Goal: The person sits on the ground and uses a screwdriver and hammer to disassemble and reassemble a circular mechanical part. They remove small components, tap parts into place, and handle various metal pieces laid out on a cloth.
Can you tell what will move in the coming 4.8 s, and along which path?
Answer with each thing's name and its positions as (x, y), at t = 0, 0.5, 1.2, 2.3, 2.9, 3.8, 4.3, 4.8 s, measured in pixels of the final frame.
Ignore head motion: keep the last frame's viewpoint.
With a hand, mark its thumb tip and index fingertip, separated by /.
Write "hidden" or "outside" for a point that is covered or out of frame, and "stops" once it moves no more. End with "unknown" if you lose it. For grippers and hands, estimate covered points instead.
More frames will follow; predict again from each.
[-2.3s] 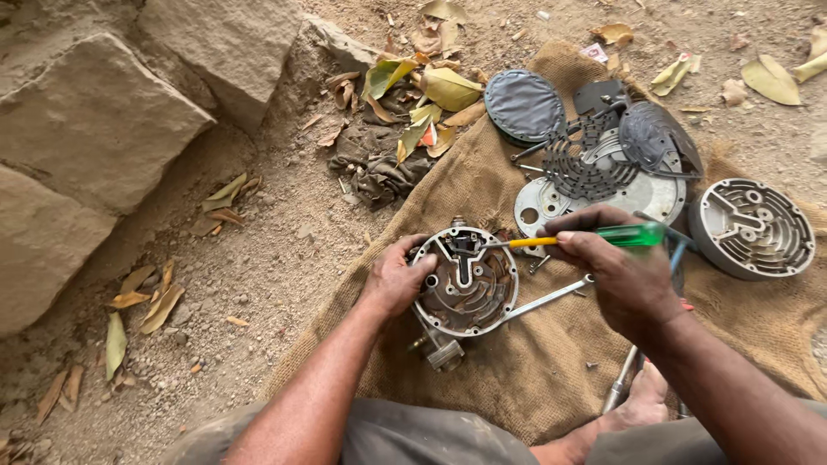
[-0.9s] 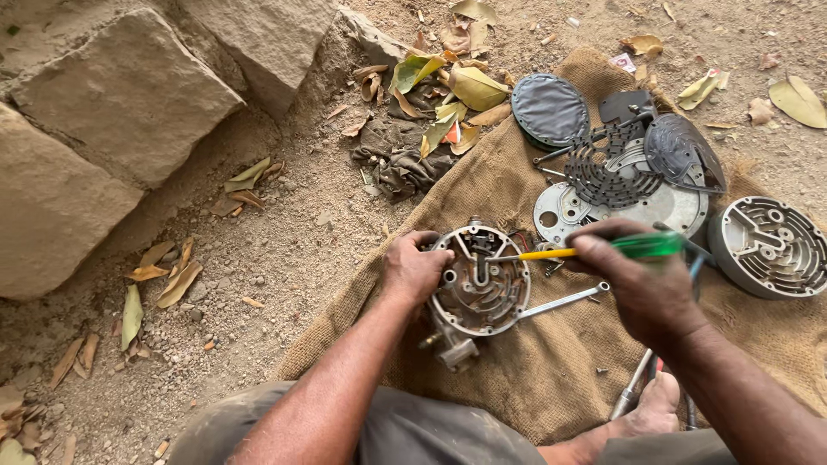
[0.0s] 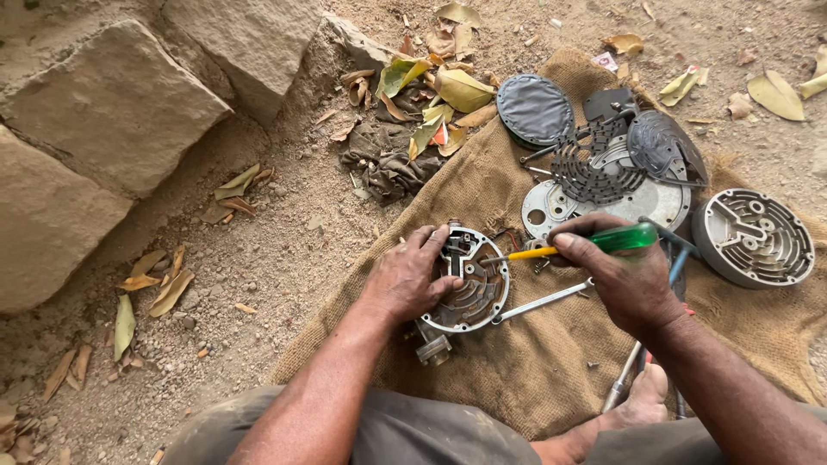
green and yellow screwdriver: (571, 247) (533, 269) (508, 304) (504, 312) (476, 323) (557, 240) (555, 227) (555, 227)
small black valve lever: (455, 249) (455, 249) (455, 249) (455, 249) hidden hidden (453, 244) (515, 253)
left hand: (460, 288)/(445, 228) (466, 283)/(437, 219) (466, 284)/(435, 221) (464, 276)/(436, 218) (449, 268)/(435, 222) (458, 272)/(469, 254) (455, 233)/(460, 234) (490, 263)/(494, 254)
right hand: (564, 239)/(555, 234) (515, 287)/(505, 268) (506, 340)/(496, 333) (509, 338)/(503, 328) (480, 347)/(477, 336) (546, 272)/(556, 246) (516, 270)/(508, 244) (527, 257)/(515, 243)

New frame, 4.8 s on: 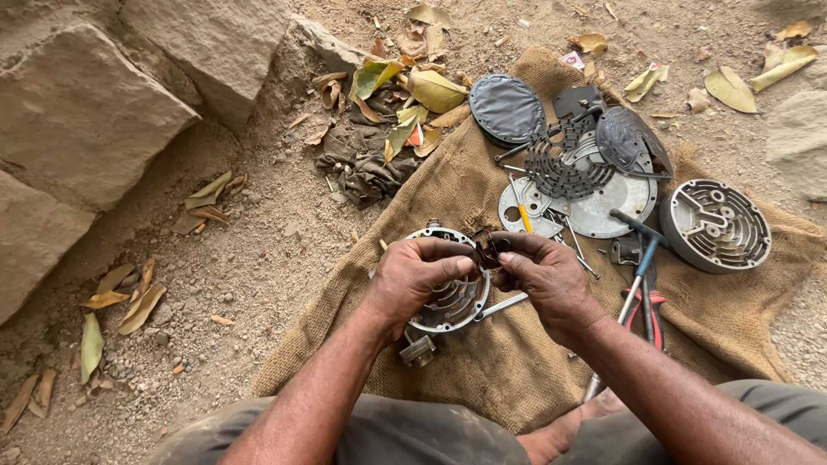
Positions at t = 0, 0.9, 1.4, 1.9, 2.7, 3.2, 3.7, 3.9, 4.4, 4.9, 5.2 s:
small black valve lever: (491, 251) (505, 254) (503, 251) (506, 252) (494, 263) (494, 265) (482, 275) (488, 270) (482, 268) (468, 276) (469, 280)
small dark coil spring: hidden hidden hidden (416, 251) (433, 254) (442, 256) (471, 282) (466, 271) hidden hidden hidden
left hand: (467, 262)/(470, 252) (446, 252)/(416, 246) (436, 244)/(422, 249) (428, 262)/(410, 256) (428, 246)/(427, 252) (450, 264)/(439, 256) (466, 278)/(457, 281) (454, 264)/(451, 267) (443, 253)/(449, 259) (448, 255)/(458, 267) (460, 260)/(469, 271)
right hand: (503, 254)/(490, 240) (516, 248)/(509, 243) (517, 245)/(509, 242) (517, 246)/(508, 237) (506, 256)/(494, 253) (507, 257)/(492, 253) (495, 262)/(484, 261) (499, 258)/(491, 254) (496, 262)/(492, 249) (476, 276)/(475, 256) (478, 271)/(480, 253)

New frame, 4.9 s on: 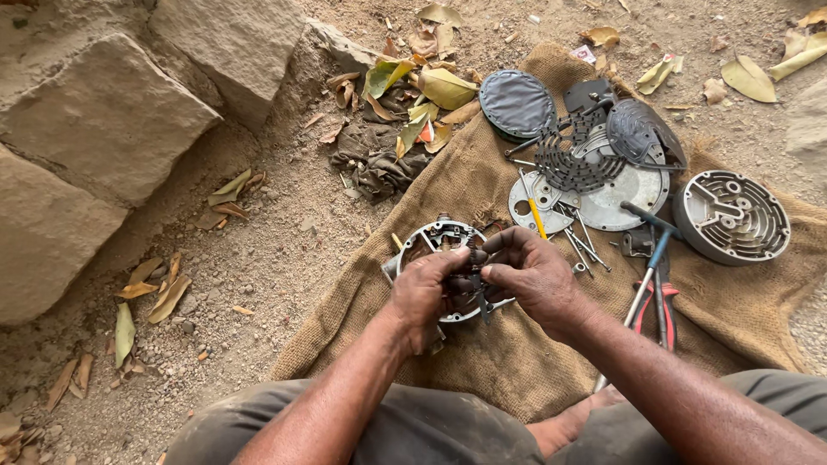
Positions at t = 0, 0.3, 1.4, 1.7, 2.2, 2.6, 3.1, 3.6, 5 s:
small black valve lever: (478, 270) (479, 274) (490, 271) (489, 270) (477, 255) (476, 261) (472, 260) (474, 250) (486, 239)
small dark coil spring: hidden hidden (481, 248) (474, 245) (464, 240) (462, 239) (459, 237) (448, 229) (422, 233)
left hand: (459, 250)/(469, 261) (470, 254)/(479, 265) (478, 266)/(483, 258) (484, 268)/(483, 261) (462, 247)/(473, 240) (464, 248)/(477, 240) (457, 242)/(474, 237) (453, 242)/(467, 235) (419, 223)/(424, 216)
right hand: (487, 270)/(485, 251) (488, 265)/(490, 248) (495, 263)/(502, 243) (495, 265)/(501, 248) (485, 275)/(492, 237) (483, 277)/(478, 232) (482, 279)/(477, 240) (484, 272)/(484, 248) (495, 253)/(496, 242)

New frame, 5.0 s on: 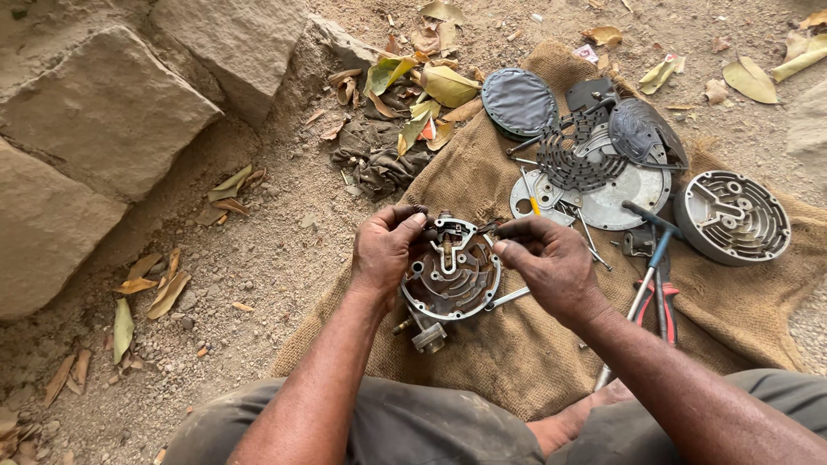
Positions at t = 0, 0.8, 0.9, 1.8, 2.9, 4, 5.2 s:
small black valve lever: (490, 232) (486, 248) (487, 247) (483, 249) (481, 249) stops
small dark coil spring: (425, 226) (449, 229) (453, 231) (456, 234) hidden hidden hidden
left hand: (422, 216)/(428, 209) (443, 234)/(449, 214) (446, 235)/(453, 216) (454, 238)/(464, 220) (457, 236)/(451, 238) (461, 237)/(459, 223) (441, 217)/(441, 193)
right hand: (499, 246)/(499, 236) (492, 261)/(492, 243) (491, 259)/(492, 243) (491, 263)/(493, 245) (490, 263)/(491, 246) (486, 263)/(486, 248) (488, 264)/(486, 254)

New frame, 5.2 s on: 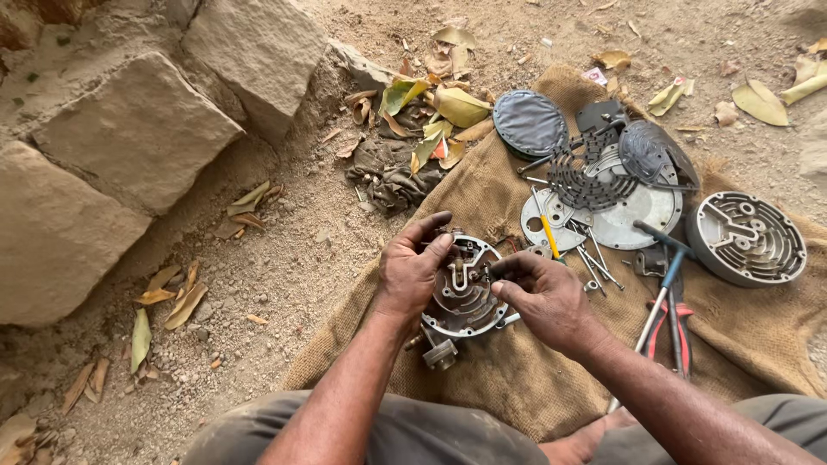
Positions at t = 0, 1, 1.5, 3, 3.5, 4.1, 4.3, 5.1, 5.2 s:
small black valve lever: (485, 274) (487, 264) (484, 264) (483, 279) (488, 276) (490, 281) (515, 286) hidden hidden
left hand: (452, 239)/(452, 216) (471, 268)/(468, 239) (473, 269)/(469, 230) (476, 261)/(475, 263) (479, 263)/(477, 265) (478, 264)/(476, 263) (442, 255)/(439, 247) (478, 315)/(463, 284) (466, 306)/(448, 279)
right hand: (498, 286)/(495, 276) (498, 279)/(499, 255) (497, 282)/(496, 258) (497, 288)/(491, 274) (500, 281)/(494, 277) (500, 287)/(494, 283) (519, 297)/(516, 293) (493, 325)/(487, 316) (514, 289)/(509, 278)

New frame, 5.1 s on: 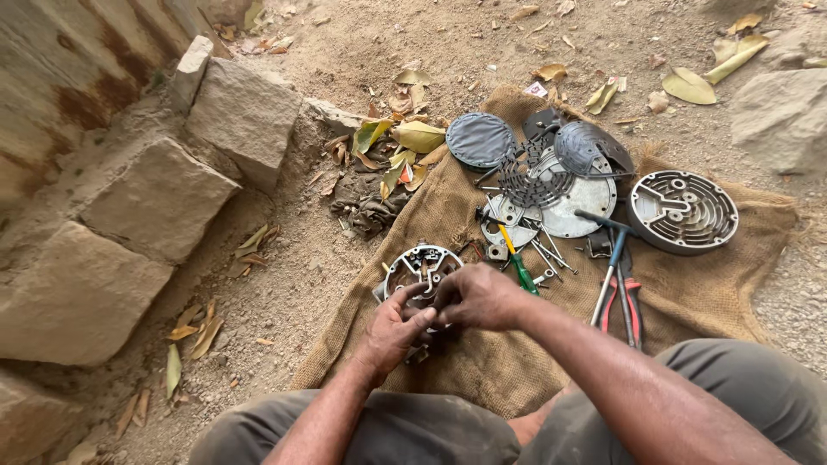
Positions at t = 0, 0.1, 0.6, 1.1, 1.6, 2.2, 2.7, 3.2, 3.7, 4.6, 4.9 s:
round metal regulator housing with side fittings: (425, 283) (429, 288) (429, 288) (431, 287) (436, 289) (434, 279) (453, 283) (439, 277) (437, 279) (459, 287) (463, 287)
left hand: (432, 311)/(424, 288) (424, 305)/(412, 286) (402, 312)/(385, 301) (405, 314)/(380, 298) (402, 303)/(398, 317) (404, 308)/(388, 290) (410, 306)/(417, 294) (396, 301)/(401, 293) (396, 301)/(400, 295) (429, 303)/(434, 296) (425, 305)/(424, 303)
right hand: (443, 318)/(442, 311) (459, 285)/(459, 277) (482, 287)/(482, 273) (480, 317)/(484, 286) (483, 317)/(488, 293) (487, 318)/(477, 287) (485, 290)/(475, 282) (475, 285)/(473, 266) (472, 287)/(468, 272) (483, 257)/(488, 264) (482, 262)/(484, 260)

